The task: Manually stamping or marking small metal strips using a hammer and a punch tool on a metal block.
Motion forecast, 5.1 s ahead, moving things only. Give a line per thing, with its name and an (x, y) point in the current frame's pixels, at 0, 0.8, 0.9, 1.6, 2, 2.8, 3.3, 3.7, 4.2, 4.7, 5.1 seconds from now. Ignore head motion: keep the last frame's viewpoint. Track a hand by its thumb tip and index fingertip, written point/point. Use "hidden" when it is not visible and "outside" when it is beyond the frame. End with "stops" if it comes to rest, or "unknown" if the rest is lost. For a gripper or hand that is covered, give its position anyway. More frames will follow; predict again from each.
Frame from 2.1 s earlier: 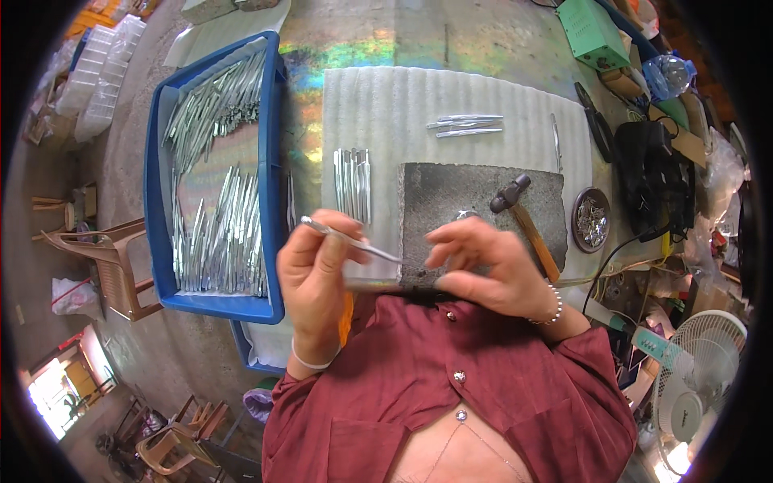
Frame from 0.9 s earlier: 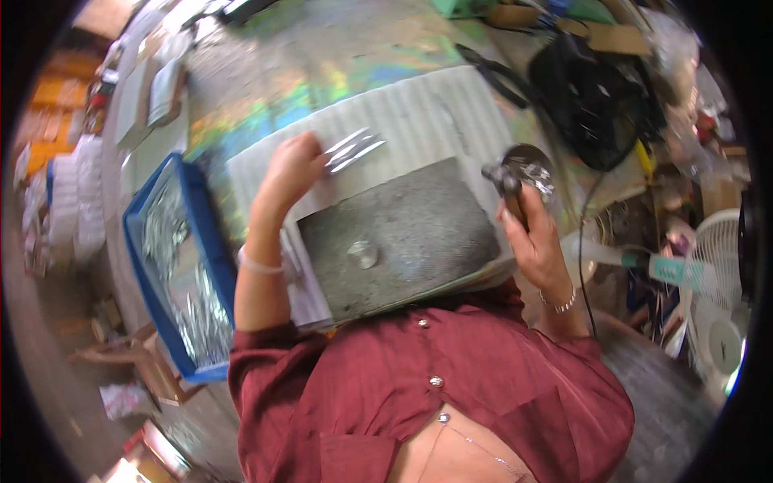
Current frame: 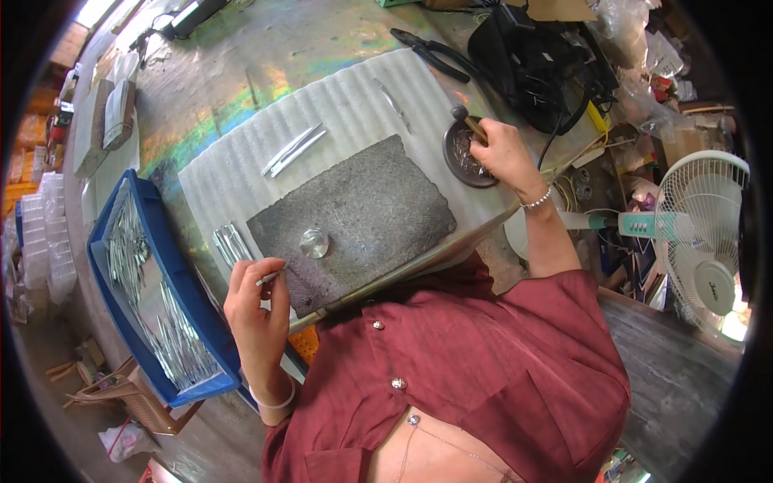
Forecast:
ball-peen hammer with wooden handle: (476, 128) (496, 135) (486, 139) (346, 225) (336, 232) (361, 214) stops
slim silver metal strip: (271, 277) (251, 278) (254, 269) (281, 263) (288, 258) (251, 267) (271, 258) (277, 261) (275, 260) (272, 259) (316, 275)
tiny metal tip: hidden (471, 154) (457, 160) (334, 266) (321, 263) (293, 262) hidden hidden hidden hidden hidden
left hand: (277, 276)/(278, 266) (284, 278)/(282, 269) (285, 275)/(286, 266) (293, 264)/(303, 256) (291, 259)/(308, 253) (263, 265)/(269, 256) (306, 251)/(303, 246) (309, 252)/(309, 247) (307, 252)/(307, 248) (306, 251)/(305, 246) (313, 257)/(315, 246)
right hand: (476, 141)/(483, 136) (478, 152)/(475, 139) (466, 161)/(462, 149) (339, 260)/(341, 254) (319, 259)/(327, 256) (355, 239)/(351, 213) (358, 238)/(358, 224) stops

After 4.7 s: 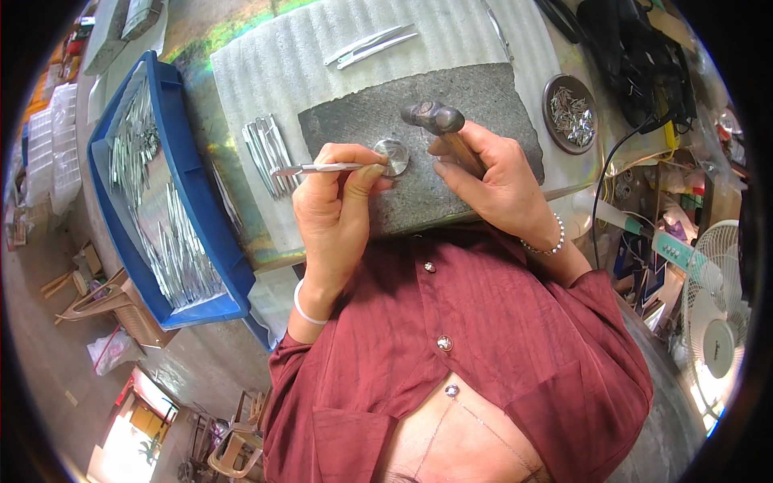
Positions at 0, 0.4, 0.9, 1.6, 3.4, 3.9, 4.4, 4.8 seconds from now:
ball-peen hammer with wooden handle: (454, 142) (453, 142) (406, 246) (487, 254) (436, 111) stops
slim silver metal strip: (326, 168) (382, 198) (411, 182) (412, 174) (270, 146) (301, 181) (383, 160) (393, 181)
pointed silver metal strip: (499, 33) (499, 33) (499, 33) (499, 33) (499, 33) (506, 19) (449, 188) (405, 176)
left hand: (374, 165)/(375, 159) (380, 175)/(391, 162) (411, 189)/(408, 171) (393, 176)/(396, 166) (313, 163)/(321, 136) (334, 188)/(336, 159) (388, 188)/(387, 149) (391, 205)/(388, 189)
right hand: (443, 167)/(443, 149) (444, 165)/(442, 147) (415, 231)/(405, 213) (524, 250)/(506, 199) (506, 90)/(502, 60) (507, 20)/(505, 4) (446, 165)/(428, 149) (383, 196)/(392, 174)

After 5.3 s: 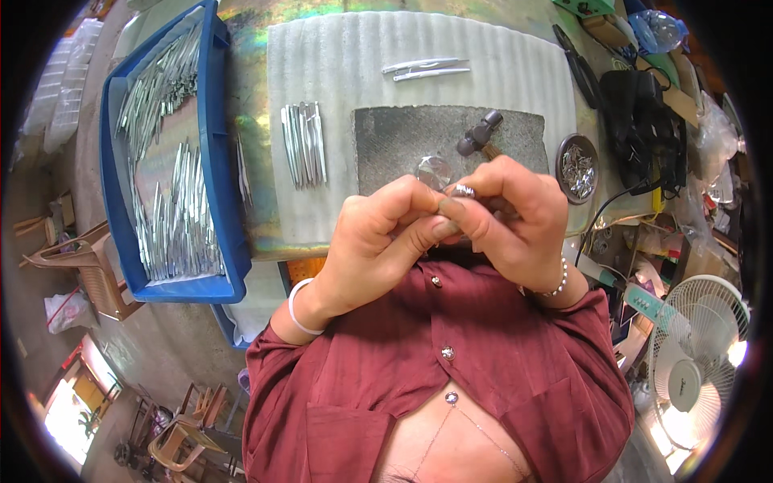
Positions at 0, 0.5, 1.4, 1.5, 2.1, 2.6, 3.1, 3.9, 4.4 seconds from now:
ball-peen hammer with wooden handle: (488, 145) (488, 145) (488, 145) (488, 145) (488, 145) (488, 145) (488, 145) (507, 160) (508, 165)
slim silver metal strip: (451, 199) (451, 244) (470, 261) (471, 259) (470, 243) (463, 233) (364, 171) (380, 157) (390, 162)
pointed silver metal strip: (466, 196) (457, 248) (478, 259) (479, 257) (478, 242) (471, 233) (590, 119) (550, 89) (550, 89)
left hand: (446, 222)/(442, 217) (470, 216)/(464, 223) (500, 238)/(474, 250) (498, 235)/(474, 247) (496, 219)/(475, 232) (485, 205)/(482, 212) (399, 192)/(386, 162) (416, 176)/(418, 166) (423, 177)/(423, 171)
right hand: (452, 203)/(463, 197) (463, 163)/(471, 183) (495, 186)/(496, 203) (494, 183)/(495, 201) (488, 167)/(492, 185) (476, 159)/(481, 175) (590, 71)/(583, 80) (519, 190)/(520, 150) (520, 192)/(518, 160)

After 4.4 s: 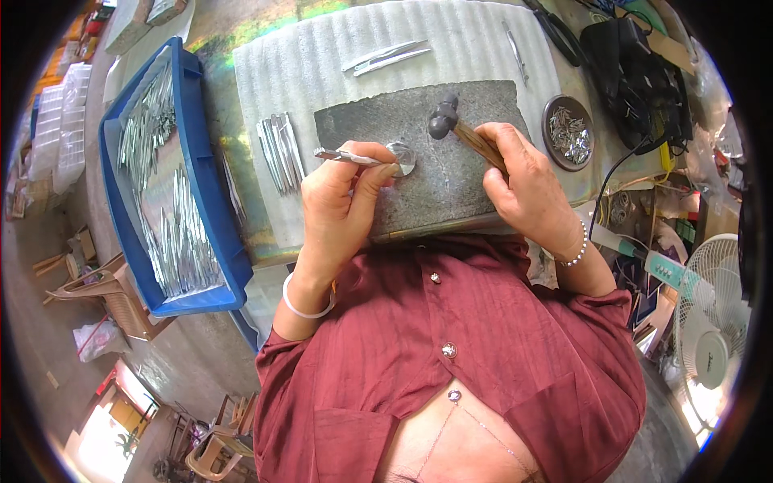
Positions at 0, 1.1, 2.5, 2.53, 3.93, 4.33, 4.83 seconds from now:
ball-peen hammer with wooden handle: (472, 140) (410, 203) (562, 167) (532, 155) (455, 114) stops
slim silver metal strip: (353, 158) (396, 165) (328, 157) (303, 156) (412, 160) (414, 171) (418, 180)
pointed silver metal strip: (516, 52) (516, 52) (516, 52) (516, 52) (434, 190) (422, 166) (426, 171)
left hand: (388, 168)/(387, 161) (398, 189)/(407, 171) (380, 169)/(380, 167) (366, 167)/(369, 165) (412, 184)/(417, 157) (412, 197)/(413, 179) (420, 205)/(418, 195)
right hand: (498, 167)/(488, 133) (416, 214)/(401, 189) (554, 207)/(549, 154) (544, 185)/(534, 136) (440, 175)/(434, 158) (413, 177)/(418, 158) (417, 179)/(426, 167)

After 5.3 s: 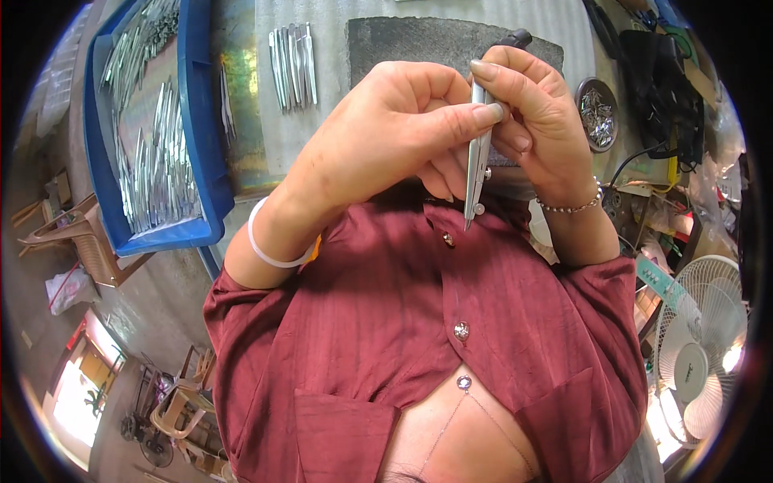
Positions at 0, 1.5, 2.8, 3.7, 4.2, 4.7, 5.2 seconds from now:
slim silver metal strip: (475, 155) (493, 110) (417, 111) (446, 142) (458, 139) (453, 134) (435, 133)
pointed silver metal strip: (484, 155) (564, 31) stops
left hand: (499, 110)/(485, 129) (429, 111)/(425, 105) (418, 123)/(429, 118) (463, 168)/(430, 154) (460, 151)/(456, 150) (455, 149)/(450, 149) (427, 148)/(434, 139)
right hand: (484, 66)/(488, 87) (494, 122)/(477, 103) (403, 71)/(406, 84) (459, 83)/(437, 99) (453, 89)/(455, 97) (445, 88)/(446, 95) (449, 87)/(447, 91)

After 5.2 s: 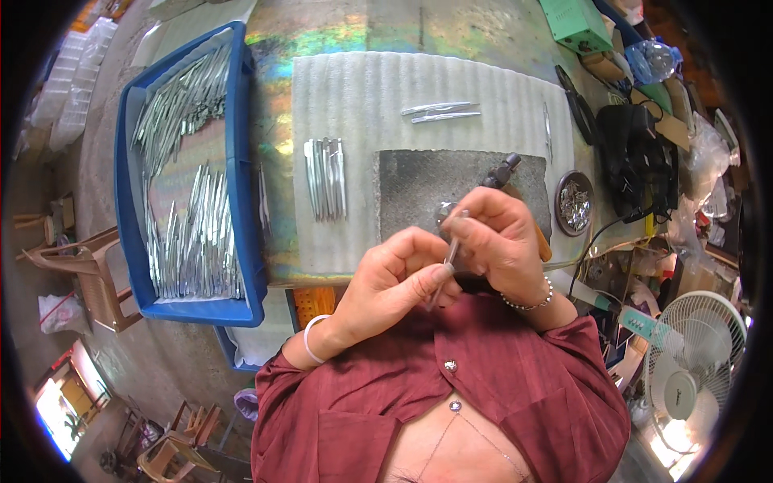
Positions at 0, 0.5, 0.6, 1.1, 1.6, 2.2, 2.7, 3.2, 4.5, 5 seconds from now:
ball-peen hammer with wooden handle: (516, 197) (516, 197) (516, 197) (516, 197) (512, 203) (597, 202) (574, 189) (590, 196) (512, 215) (485, 217)
slim silver metal strip: (448, 260) (324, 213) (315, 184) (319, 171) hidden hidden hidden hidden hidden hidden
slim silver metal strip: hidden hidden hidden hidden (442, 107) (369, 100) (375, 217) (388, 215) (386, 210) (406, 219)
left hand: (442, 271)/(446, 261) (308, 191)/(322, 184) (319, 172)/(321, 166) (326, 156)/(315, 143) (431, 116)/(417, 106) (363, 120)/(354, 113) (375, 230)/(373, 210) (399, 220)/(398, 205) (411, 228)/(413, 217) (411, 226)/(427, 225)
right hand: (460, 227)/(458, 228) (438, 271)/(434, 242) (461, 256)/(459, 232) (516, 225)/(520, 208) (520, 231)/(526, 196) (589, 209)/(595, 203) (572, 198)/(578, 196) (578, 205)/(579, 203) (499, 246)/(492, 230) (462, 262)/(464, 245)

